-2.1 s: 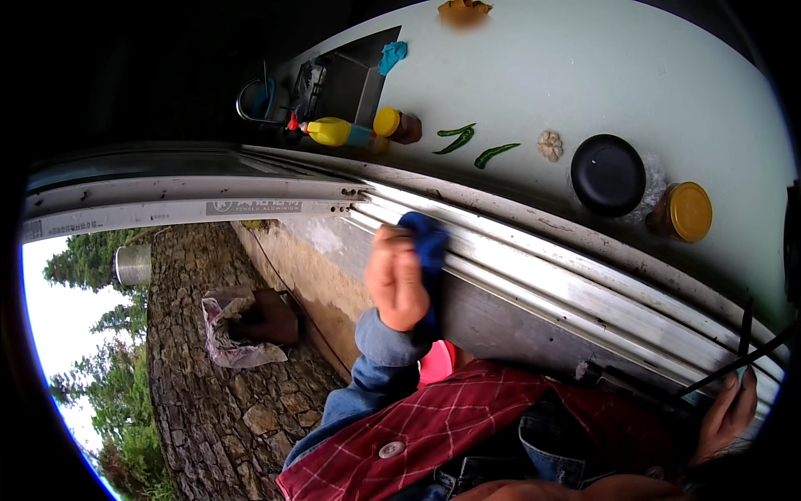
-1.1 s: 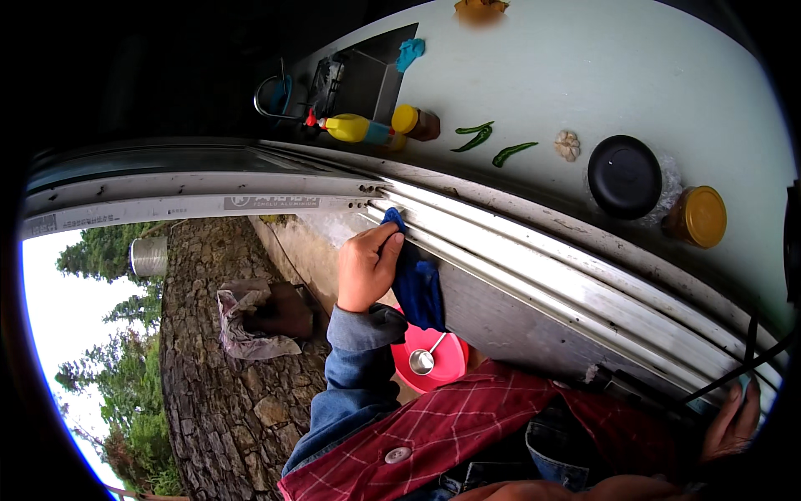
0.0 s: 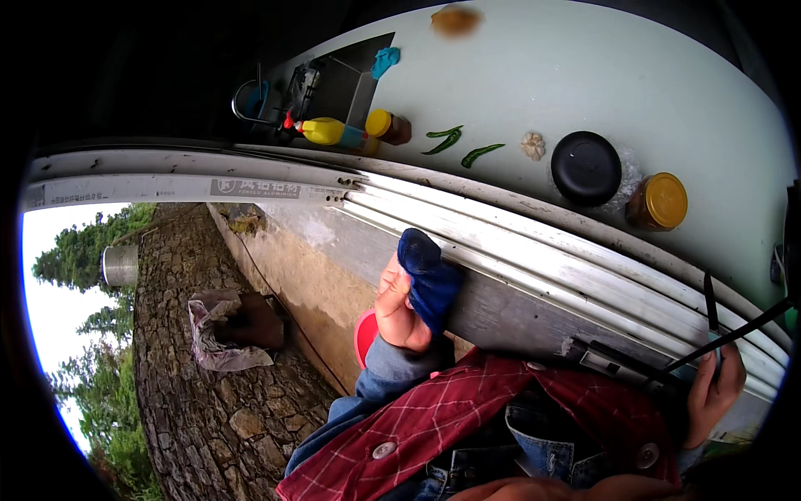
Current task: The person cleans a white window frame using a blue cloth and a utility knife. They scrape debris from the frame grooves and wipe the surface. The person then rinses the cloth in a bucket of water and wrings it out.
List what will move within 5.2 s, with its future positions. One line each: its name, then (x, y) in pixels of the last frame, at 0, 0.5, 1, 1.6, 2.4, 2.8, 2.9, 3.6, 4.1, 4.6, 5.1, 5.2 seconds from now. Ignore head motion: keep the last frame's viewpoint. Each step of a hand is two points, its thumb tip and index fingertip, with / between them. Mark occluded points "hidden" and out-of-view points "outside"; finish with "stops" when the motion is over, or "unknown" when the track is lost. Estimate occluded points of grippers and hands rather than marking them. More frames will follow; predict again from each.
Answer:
blue cloth: (429, 278) (396, 269) (410, 276) (430, 288) (460, 317) (435, 315) (432, 326) (385, 456) (424, 419) (479, 422) (658, 492) outside
small knife with light blue handle: (715, 331) (715, 330) (715, 331) (701, 331) (706, 319) (717, 307) (724, 300) (572, 384) (506, 373) (581, 424) hidden hidden
left hand: (415, 274)/(426, 247) (348, 250)/(352, 242) (388, 227)/(382, 225) (523, 295)/(520, 284) (437, 294)/(452, 282) (389, 283)/(402, 242) (375, 302)/(387, 268) (317, 435)/(332, 436) (328, 458)/(342, 449) (382, 438)/(401, 429) (540, 415)/(561, 413) (550, 389)/(572, 382)
right hand: (711, 359)/(720, 342) (711, 357)/(722, 342) (713, 358)/(724, 343) (697, 355)/(708, 338) (703, 339)/(710, 331) (712, 326)/(716, 317) (717, 319)/(722, 308) (548, 385)/(544, 363) (495, 375)/(490, 353) (568, 424)/(572, 415) unknown

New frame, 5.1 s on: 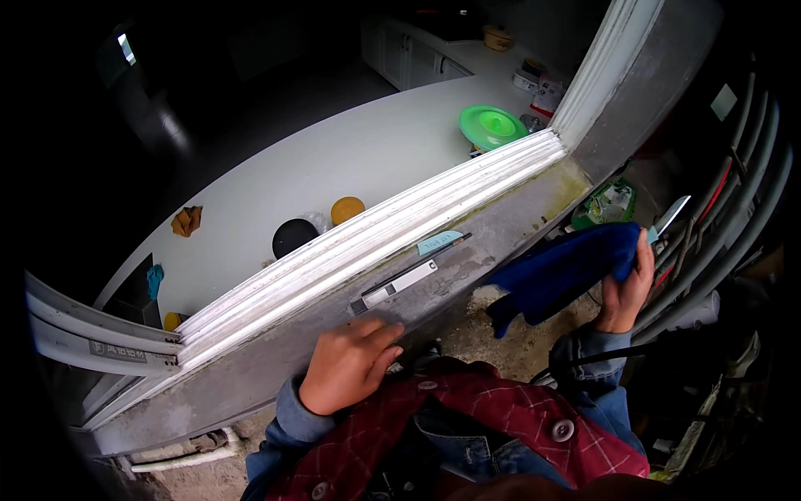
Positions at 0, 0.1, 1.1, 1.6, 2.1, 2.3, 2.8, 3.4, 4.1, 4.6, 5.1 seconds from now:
blue cloth: (563, 269) (588, 240) (524, 176) (530, 181) (532, 181) (533, 181) (533, 182) (534, 182) (536, 185) (513, 178) (509, 183)
small knife with light blue handle: (658, 229) (660, 201) (512, 187) (510, 192) (509, 190) (509, 190) (508, 189) (507, 189) (506, 188) (531, 186) (538, 184)
left hand: (391, 350)/(395, 331) (373, 333)/(374, 313) (310, 283)/(309, 275) (319, 284)/(319, 276) (318, 283)/(320, 274) (319, 283)/(321, 274) (320, 282)/(321, 274) (322, 282)/(324, 273) (323, 284)/(324, 277) stops
right hand: (642, 232)/(630, 229) (647, 199)/(635, 192) (501, 182)/(502, 172) (503, 186)/(502, 173) unknown

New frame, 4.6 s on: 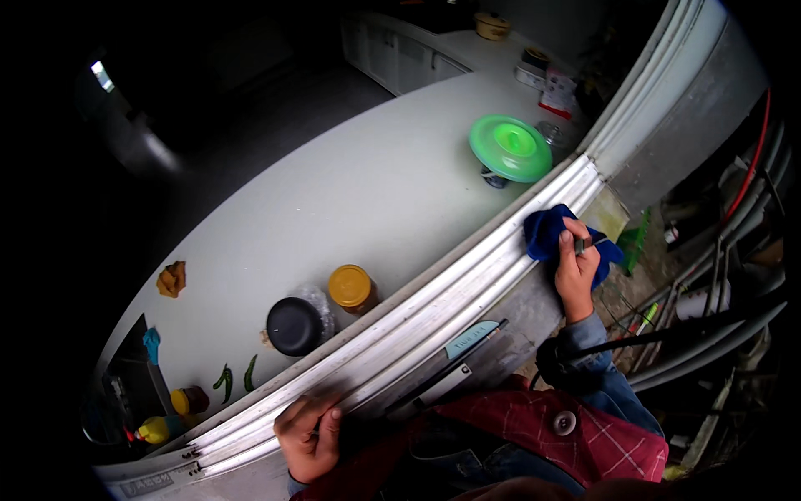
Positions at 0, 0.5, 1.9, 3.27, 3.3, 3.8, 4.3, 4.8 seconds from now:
blue cloth: (557, 234) (551, 240) (545, 244) (551, 244) (552, 243) (541, 253) (540, 260) (520, 282)
small knife with light blue handle: (579, 245) (589, 246) (582, 228) (519, 285) (517, 283) (557, 246) (557, 263) (557, 280)
left hand: (336, 408)/(334, 399) (336, 409)/(334, 398) (356, 403)/(354, 394) (334, 412)/(332, 401) (329, 409)/(327, 398) (496, 258)/(503, 232) (491, 263)/(492, 262) (492, 283)/(492, 279)
right hand: (563, 232)/(561, 220) (570, 232)/(565, 223) (560, 223)/(554, 224) (520, 278)/(508, 251) (517, 277)/(506, 251) (527, 251)/(516, 234) (544, 283)/(545, 284) (555, 305)/(553, 253)

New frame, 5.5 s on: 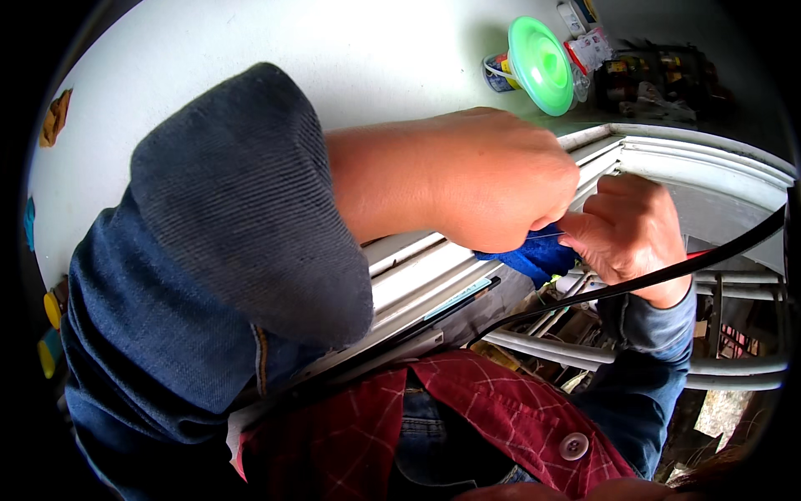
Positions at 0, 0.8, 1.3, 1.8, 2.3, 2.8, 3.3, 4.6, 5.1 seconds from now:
blue cloth: (536, 254) (552, 239) (569, 227) (531, 259) (436, 288) (367, 321) (306, 369) (362, 332) (306, 350)
small knife with light blue handle: (556, 234) (566, 221) (594, 192) (544, 239) (451, 277) (365, 304) (265, 349) (394, 276) (316, 313)
left hand: (506, 215)/(514, 222) (536, 129)/(544, 130) (514, 124)/(512, 127) (498, 158)/(511, 154) (522, 142)/(522, 143) (450, 135)/(470, 112) (354, 242)/(352, 205) (230, 316)/(243, 299) (223, 385)/(238, 360)
right hand: (574, 248)/(585, 230) (580, 227)/(604, 216) (605, 202)/(626, 188) (564, 246)/(592, 230) (494, 276)/(518, 267) (416, 301)/(446, 288) (319, 339)/(331, 318) (405, 293)/(424, 281) (348, 321)/(373, 303)

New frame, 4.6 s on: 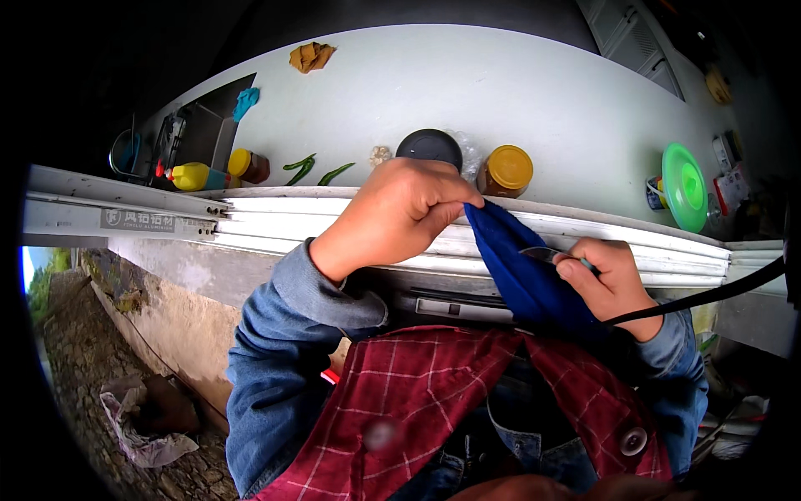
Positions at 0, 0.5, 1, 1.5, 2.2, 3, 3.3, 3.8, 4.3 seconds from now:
blue cloth: (526, 273) (487, 265) (467, 266) (540, 294) (615, 325) (627, 325) (628, 335) (633, 345) (688, 370)
small knife with light blue handle: (556, 257) (503, 253) (469, 255) (562, 264) (696, 286) (642, 354) (637, 363) (664, 378) (687, 390)
left hand: (464, 215)/(482, 207) (409, 260)/(439, 249) (386, 240)/(413, 214) (382, 226)/(408, 203) (372, 220)/(400, 197) (355, 214)/(377, 191) (378, 200)/(399, 187) (376, 205)/(384, 190) (378, 199)/(397, 188)
right hand: (559, 266)/(569, 273) (518, 269)/(542, 256) (505, 263)/(516, 260) (585, 272)/(605, 268) (696, 297)/(706, 306) (671, 320)/(662, 323) (669, 342)/(663, 341) (672, 372)/(662, 371) (721, 392)/(715, 392)

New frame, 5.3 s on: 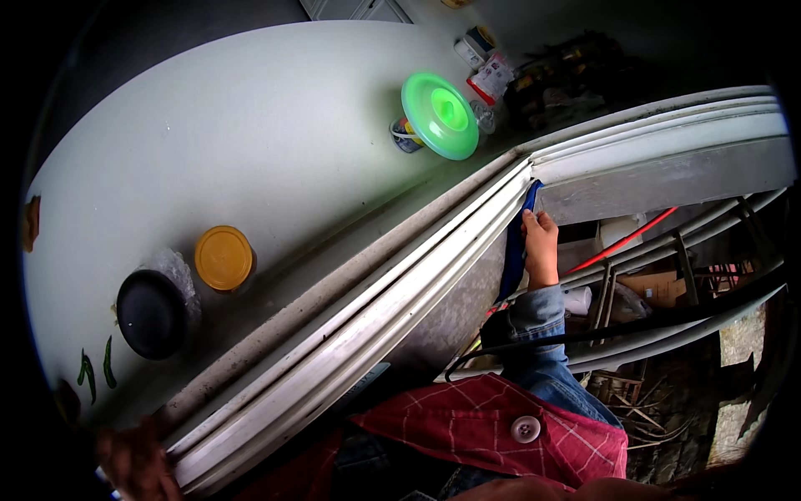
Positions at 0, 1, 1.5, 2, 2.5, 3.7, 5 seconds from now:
blue cloth: (516, 244) (575, 276) (518, 258) (471, 225) (510, 235) (493, 233) (450, 211)
small knife with light blue handle: hidden (622, 232) (536, 241) (521, 231) (526, 232) hidden hidden
left hand: (154, 442)/(152, 417) (525, 306)/(514, 273) (543, 189)/(542, 189) (473, 160)/(464, 142) (536, 183)/(542, 168) (508, 193)/(521, 158) (465, 169)/(471, 154)
right hand: (525, 209)/(524, 216) (623, 230)/(621, 216) (538, 250)/(531, 228) (522, 244)/(514, 230) (532, 242)/(529, 230) (528, 213)/(527, 214) (488, 166)/(485, 162)

